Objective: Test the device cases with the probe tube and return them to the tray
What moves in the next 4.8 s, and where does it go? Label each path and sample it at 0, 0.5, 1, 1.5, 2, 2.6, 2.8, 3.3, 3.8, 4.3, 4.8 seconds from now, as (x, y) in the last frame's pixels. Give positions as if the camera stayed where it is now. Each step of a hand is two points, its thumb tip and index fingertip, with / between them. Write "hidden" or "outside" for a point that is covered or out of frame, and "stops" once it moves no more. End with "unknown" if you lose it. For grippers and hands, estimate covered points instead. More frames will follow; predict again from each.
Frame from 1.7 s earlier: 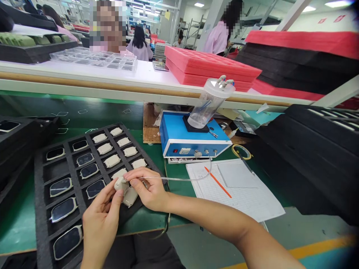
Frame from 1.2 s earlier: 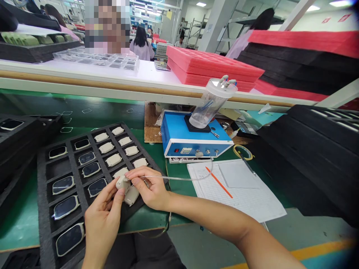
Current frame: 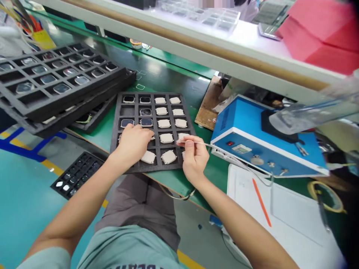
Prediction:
clear probe tube: (236, 160) (234, 170) (227, 167) (225, 164) stops
beige smartwatch case: (148, 137) (170, 139) (168, 137) (169, 137) (168, 137) (168, 137) (168, 137) (168, 134) stops
left hand: (148, 137)/(151, 141) (171, 143)/(166, 134) (171, 141)/(165, 136) (170, 142)/(166, 136) (170, 141)/(166, 136) (170, 142)/(166, 136) (171, 142)/(167, 136) (171, 141)/(165, 134) stops

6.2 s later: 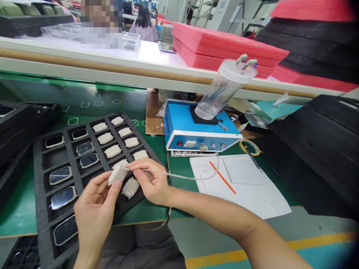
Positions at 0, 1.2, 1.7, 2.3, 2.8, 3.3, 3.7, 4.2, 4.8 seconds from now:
clear probe tube: (183, 177) (182, 181) (178, 174) (174, 168) (188, 180) (182, 180) stops
beige smartwatch case: (118, 174) (116, 174) (111, 191) (96, 183) stops
beige smartwatch case: (89, 160) (89, 160) (89, 160) (82, 176) (126, 174) stops
left hand: (123, 180)/(113, 173) (115, 182)/(107, 175) (100, 201)/(101, 195) (86, 174)/(96, 172) (131, 178)/(126, 166) stops

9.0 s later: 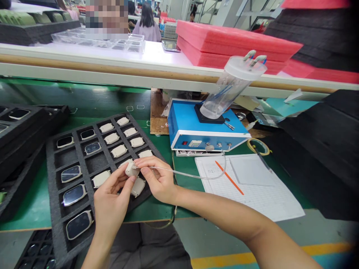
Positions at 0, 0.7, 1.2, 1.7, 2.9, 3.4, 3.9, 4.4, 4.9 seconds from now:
clear probe tube: (190, 176) (188, 179) (192, 183) (193, 181) (187, 180) (187, 180) (187, 180) (191, 176) (191, 175)
beige smartwatch case: (132, 169) (130, 171) (96, 165) (97, 162) stops
beige smartwatch case: (93, 148) (93, 148) (93, 148) (89, 148) (132, 173) (132, 173) (132, 172) (131, 169) (131, 169)
left hand: (137, 176)/(129, 164) (133, 178)/(128, 165) (90, 162)/(101, 151) (90, 151)/(93, 153) (136, 177)/(133, 169) (136, 178)/(133, 169) (136, 178)/(133, 169) (137, 175)/(129, 166) (136, 174)/(129, 165)

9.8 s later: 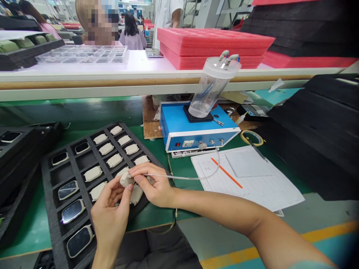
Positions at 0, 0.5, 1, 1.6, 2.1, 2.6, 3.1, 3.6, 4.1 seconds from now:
clear probe tube: (185, 178) (188, 186) (183, 169) (155, 182) (182, 188) (163, 188) (148, 188) (180, 185) (179, 173)
beige smartwatch case: (127, 179) (87, 170) (84, 170) stops
beige smartwatch case: (82, 147) (82, 147) (83, 153) (119, 199) (121, 193) (126, 204) (126, 203) (122, 191) (125, 184)
left hand: (133, 185)/(123, 177) (83, 174)/(91, 165) (84, 157)/(87, 153) (128, 198)/(125, 189) (129, 193)/(127, 185) (135, 206)/(130, 194) (135, 206)/(131, 193) (128, 192)/(126, 187) (130, 188)/(123, 183)
right hand: (135, 176)/(130, 180) (138, 183)/(131, 185) (139, 182)/(137, 179) (139, 186)/(140, 186) (137, 185)/(131, 185) unknown

